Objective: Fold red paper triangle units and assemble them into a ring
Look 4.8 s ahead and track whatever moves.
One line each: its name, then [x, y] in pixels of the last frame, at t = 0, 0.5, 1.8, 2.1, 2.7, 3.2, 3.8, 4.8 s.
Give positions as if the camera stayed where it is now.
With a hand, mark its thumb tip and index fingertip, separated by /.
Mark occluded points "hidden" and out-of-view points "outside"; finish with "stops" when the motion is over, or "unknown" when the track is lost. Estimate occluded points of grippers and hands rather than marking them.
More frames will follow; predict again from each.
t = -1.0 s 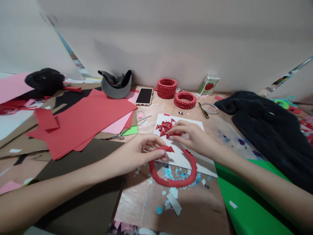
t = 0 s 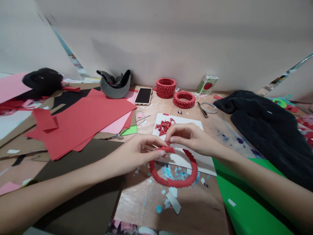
folded red paper triangle: [168, 143] [164, 142] [171, 151] [171, 151] [170, 151] [170, 151] [169, 149] hidden
right hand: [169, 141]/[166, 144] [168, 148]/[161, 144] [174, 155]/[177, 151] [174, 153]/[179, 150] [173, 155]/[177, 151] [175, 153]/[176, 153] [170, 153]/[172, 152] [181, 154]/[174, 149]

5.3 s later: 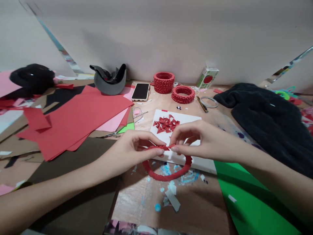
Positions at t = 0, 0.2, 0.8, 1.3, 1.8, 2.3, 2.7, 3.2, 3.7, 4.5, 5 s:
thin red paper ring: [167, 163] [167, 163] [167, 163] [166, 163] [170, 144] [168, 119] [165, 118] [164, 118] [174, 103] [185, 86] [183, 88]
left hand: [166, 151]/[167, 150] [166, 152]/[167, 150] [165, 153]/[168, 150] [166, 151]/[169, 146] [166, 141]/[167, 126] [160, 132]/[162, 129] [161, 135]/[161, 134] [162, 135]/[162, 133] [153, 121]/[156, 113] [161, 136]/[162, 135] [160, 139]/[162, 140]
right hand: [174, 150]/[171, 151] [173, 150]/[171, 151] [176, 151]/[174, 154] [171, 149]/[171, 148] [175, 130]/[177, 127] [166, 143]/[166, 138] [166, 139]/[165, 135] [166, 139]/[164, 134] [187, 101]/[187, 101] [189, 86]/[192, 87] [185, 86]/[186, 84]

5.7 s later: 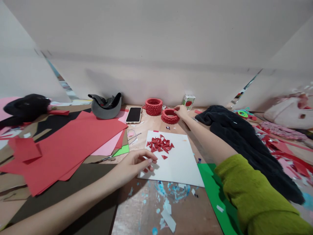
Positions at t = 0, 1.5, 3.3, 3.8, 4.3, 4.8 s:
left hand: [155, 161]/[156, 162] [155, 162]/[157, 163] [173, 110]/[171, 108] [172, 108]/[170, 106] unknown
right hand: [172, 110]/[173, 109] [169, 121]/[167, 119] [173, 111]/[170, 109] [170, 109]/[170, 108] unknown

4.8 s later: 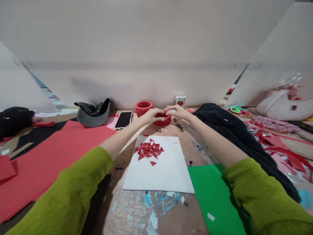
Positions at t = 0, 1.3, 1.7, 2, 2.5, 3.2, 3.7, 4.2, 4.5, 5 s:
left hand: [163, 119]/[166, 116] [158, 127]/[159, 120] [165, 120]/[160, 113] unknown
right hand: [166, 115]/[163, 113] [168, 126]/[164, 110] [170, 126]/[166, 108] [166, 125]/[163, 111] [165, 124]/[161, 112] [166, 111]/[164, 108] [162, 115]/[159, 113] [162, 116]/[160, 113] [160, 112]/[160, 113] [164, 109]/[163, 106]

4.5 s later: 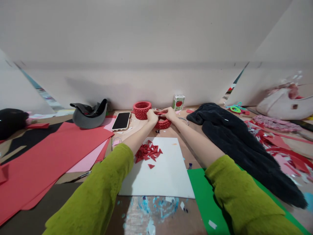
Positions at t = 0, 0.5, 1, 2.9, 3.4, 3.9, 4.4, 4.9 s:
thin red paper ring: [162, 116] [162, 116] [163, 116] [162, 114] [162, 115] [162, 115] [160, 116] [152, 192]
left hand: [162, 109]/[160, 108] [160, 111]/[163, 108] [158, 127]/[160, 126] [163, 112]/[161, 110] unknown
right hand: [159, 113]/[159, 113] [163, 109]/[161, 107] [167, 127]/[164, 125] [160, 115]/[160, 112] [158, 115]/[158, 113] unknown

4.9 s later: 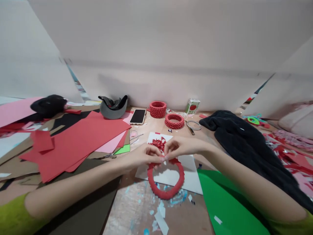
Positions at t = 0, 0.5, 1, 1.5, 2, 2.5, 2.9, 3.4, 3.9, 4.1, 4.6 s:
thin red paper ring: [166, 178] [165, 184] [165, 185] stops
folded red paper triangle: [163, 159] [163, 159] [163, 159] [164, 158] [167, 158] [164, 164] [163, 166] [163, 167] [160, 166] [161, 165] hidden
left hand: [167, 161]/[165, 164] [164, 167]/[163, 171] [162, 169]/[162, 172] [162, 172]/[162, 176] [160, 172]/[163, 174] [160, 171]/[163, 174] [160, 171]/[163, 174] [160, 171]/[162, 176] [161, 171]/[162, 176] [162, 171]/[164, 173] [161, 172]/[164, 170]
right hand: [166, 162]/[168, 162] [166, 168]/[168, 167] [174, 170]/[176, 167] [166, 158]/[166, 159] [166, 164]/[167, 159] [168, 165]/[166, 162] [169, 166]/[166, 164] [170, 166]/[166, 166] [161, 170]/[162, 163] [162, 162]/[164, 159] [166, 154]/[168, 154]

